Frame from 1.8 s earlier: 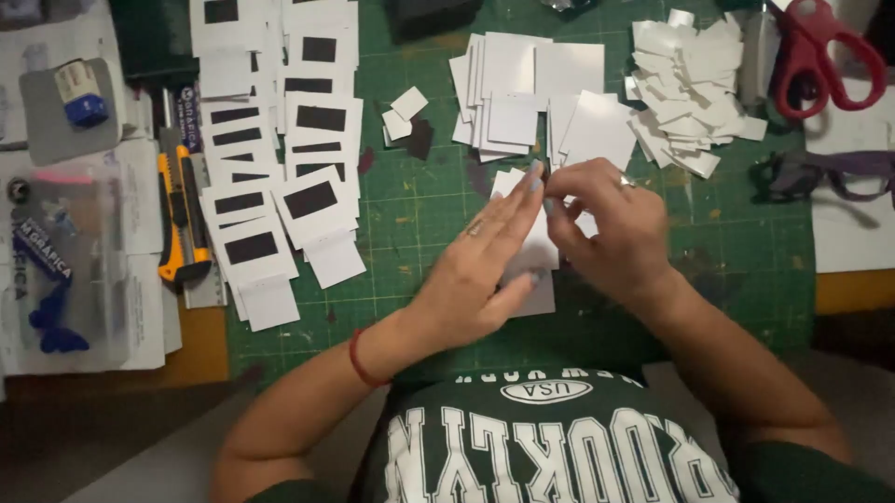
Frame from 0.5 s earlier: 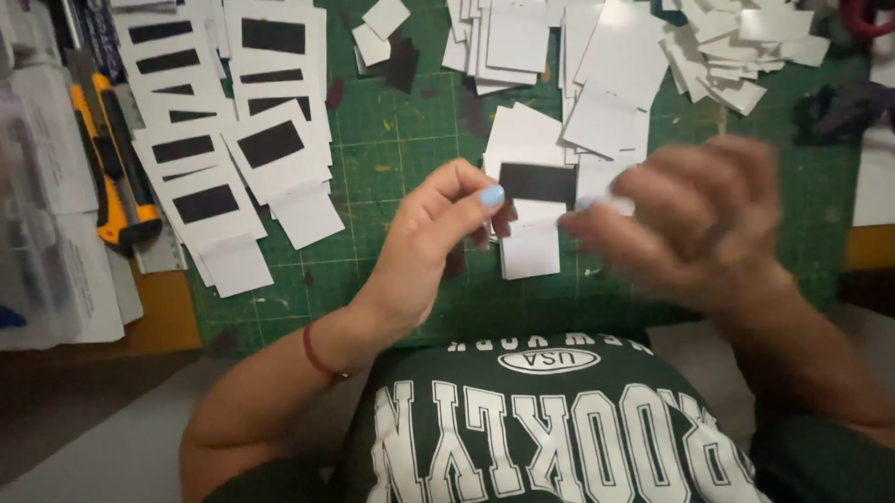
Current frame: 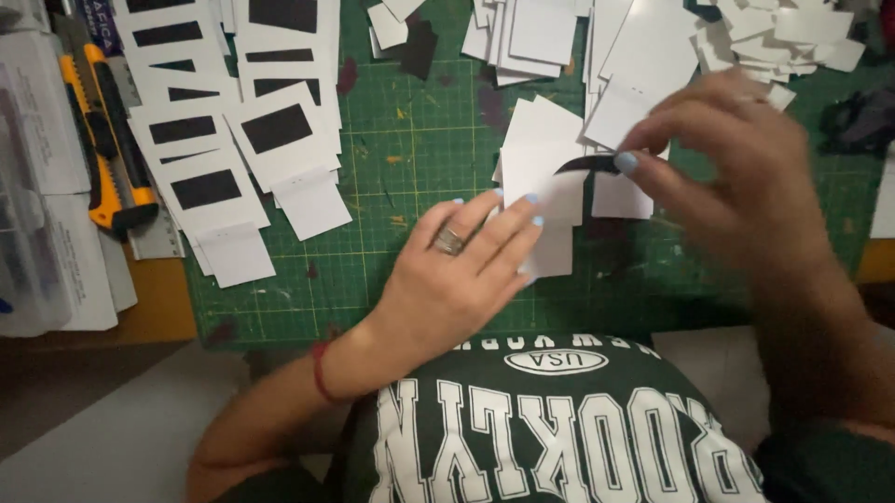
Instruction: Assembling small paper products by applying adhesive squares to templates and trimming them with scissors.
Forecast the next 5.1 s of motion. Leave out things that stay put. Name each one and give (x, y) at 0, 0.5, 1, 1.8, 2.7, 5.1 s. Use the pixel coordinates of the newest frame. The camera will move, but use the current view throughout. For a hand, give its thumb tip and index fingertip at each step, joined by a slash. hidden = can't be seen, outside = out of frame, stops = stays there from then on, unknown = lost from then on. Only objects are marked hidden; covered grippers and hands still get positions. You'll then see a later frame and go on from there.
black adhesive rectangle: (590, 165) (544, 176) (539, 172) (537, 171) (536, 172) (555, 226)
white card with small notepad: (544, 207) (544, 207) (544, 207) (544, 207) (544, 207) (566, 253)
left hand: (530, 266)/(535, 227) (521, 261)/(525, 227) (521, 259)/(524, 227) (515, 266)/(520, 227) (512, 253)/(496, 184) (547, 295)/(555, 277)
right hand: (628, 155)/(636, 150) (570, 159)/(563, 156) (563, 157)/(561, 154) (559, 149)/(569, 151) (587, 240)/(593, 209) unknown

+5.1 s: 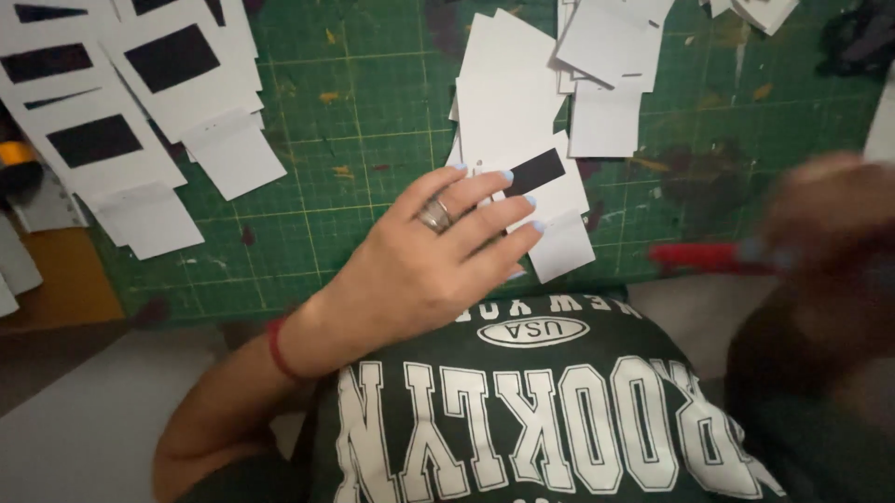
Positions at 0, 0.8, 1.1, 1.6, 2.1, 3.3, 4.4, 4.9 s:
red-handled scissors: hidden (665, 250) (660, 244) (645, 245) (645, 246) (629, 242) (636, 254) (637, 250)
left hand: (524, 253)/(532, 232) (553, 224)/(556, 227) (548, 221)/(558, 228) (534, 213)/(545, 227) (539, 218)/(551, 224) (527, 219)/(548, 217) (521, 257)/(517, 247) (517, 258)/(517, 249)

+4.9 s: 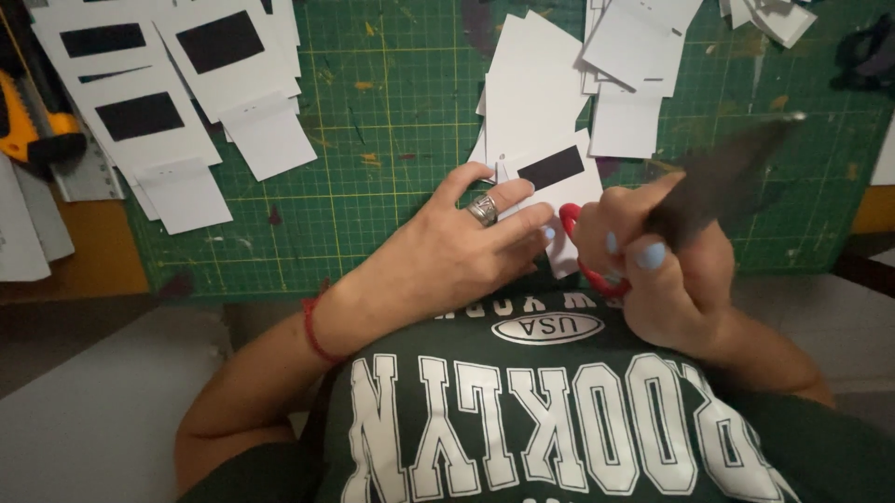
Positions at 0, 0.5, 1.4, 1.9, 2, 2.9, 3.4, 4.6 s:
black adhesive rectangle: (550, 168) (550, 168) (550, 168) (550, 168) (550, 168) (550, 168) (550, 168) (571, 168)
white card with small notepad: (558, 198) (558, 198) (558, 198) (558, 198) (558, 198) (558, 198) (558, 198) (578, 210)
red-handled scissors: (664, 224) (663, 226) (631, 239) (633, 245) (631, 251) (637, 242) (635, 230) (859, 252)
left hand: (538, 243)/(538, 234) (542, 246)/(538, 237) (529, 269)/(543, 251) (528, 266)/(544, 247) (531, 263)/(541, 249) (534, 265)/(546, 249) (536, 264)/(547, 248) (556, 243)/(552, 172)
right hand: (641, 240)/(617, 249) (640, 245)/(616, 257) (619, 242)/(597, 259) (619, 248)/(592, 266) (617, 251)/(590, 266) (613, 229)/(587, 263) (607, 227)/(592, 245) (883, 257)/(808, 251)

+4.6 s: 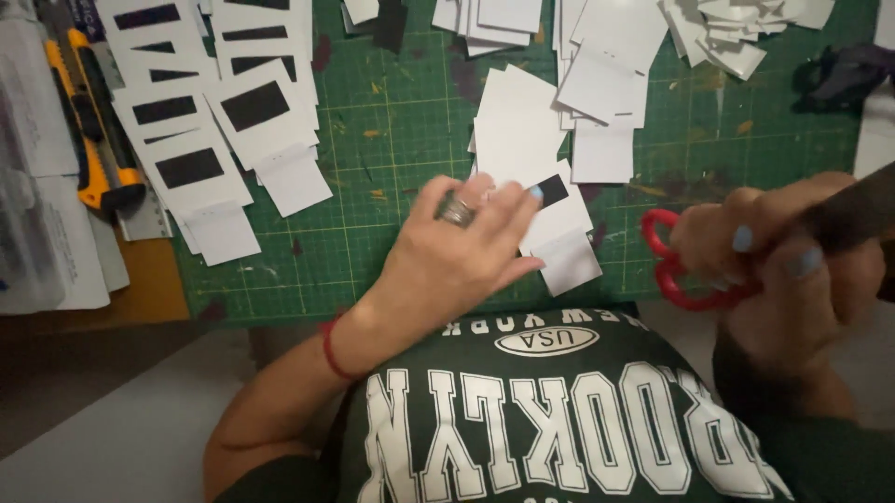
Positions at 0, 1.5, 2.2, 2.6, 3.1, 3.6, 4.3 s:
black adhesive rectangle: (548, 190) (279, 256) stops
white card with small notepad: (558, 226) (299, 282) stops
red-handled scissors: (776, 240) (708, 259) (129, 118) (101, 140) (110, 165) (93, 151) (110, 135)
left hand: (543, 258)/(531, 194) (274, 241)/(266, 228) (299, 246)/(290, 221) (307, 250)/(289, 216) (232, 213)/(193, 199) (253, 162)/(227, 144) (267, 195)/(235, 172)
right hand: (789, 242)/(741, 245) (737, 211)/(752, 257) (119, 140)/(133, 156) (82, 165)/(125, 176) (93, 193)/(135, 202) (63, 173)/(113, 183) (73, 140)/(111, 151)

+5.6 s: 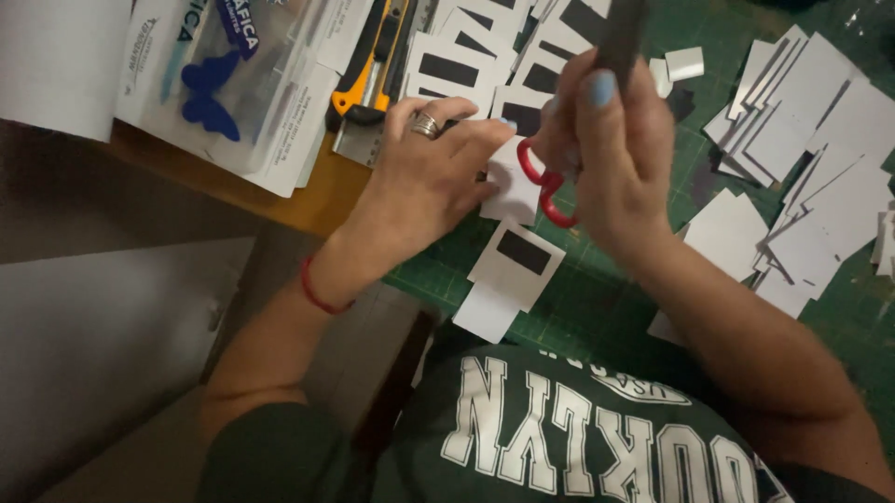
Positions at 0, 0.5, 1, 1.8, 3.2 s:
red-handled scissors: (587, 119) (560, 122) (554, 118) (555, 120) (466, 120)
left hand: (496, 184)/(506, 132) (514, 159)/(512, 152) (510, 155)/(505, 146) (507, 157)/(505, 147) (468, 149)/(462, 162)
right hand: (595, 98)/(562, 111) (553, 121)/(528, 128) (542, 119)/(519, 127) (538, 120)/(519, 123) (456, 141)/(453, 135)

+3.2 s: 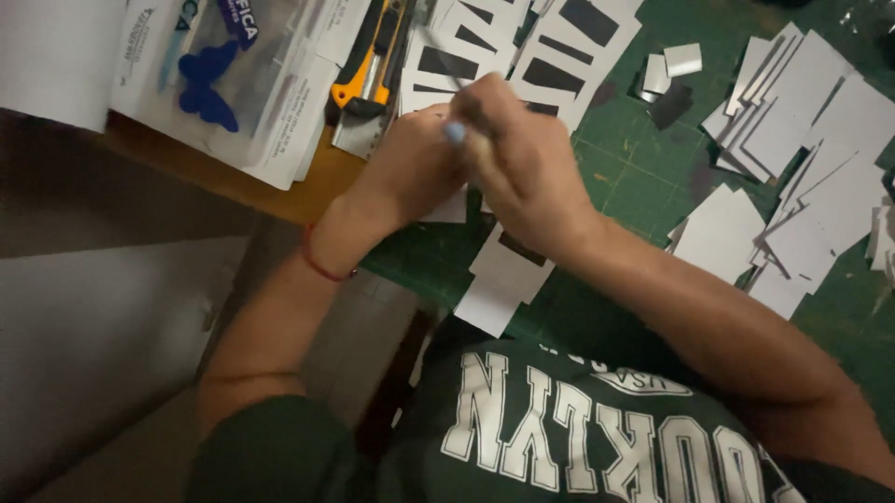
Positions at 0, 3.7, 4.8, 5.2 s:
white card with small notepad: (710, 245) (710, 245) (717, 268) (739, 275)
left hand: (471, 145)/(465, 158) (663, 321)/(680, 289) (667, 185)/(696, 146) (672, 73)/(670, 49)
right hand: (463, 133)/(459, 127) outside (701, 337)/(704, 307) (721, 337)/(737, 310)

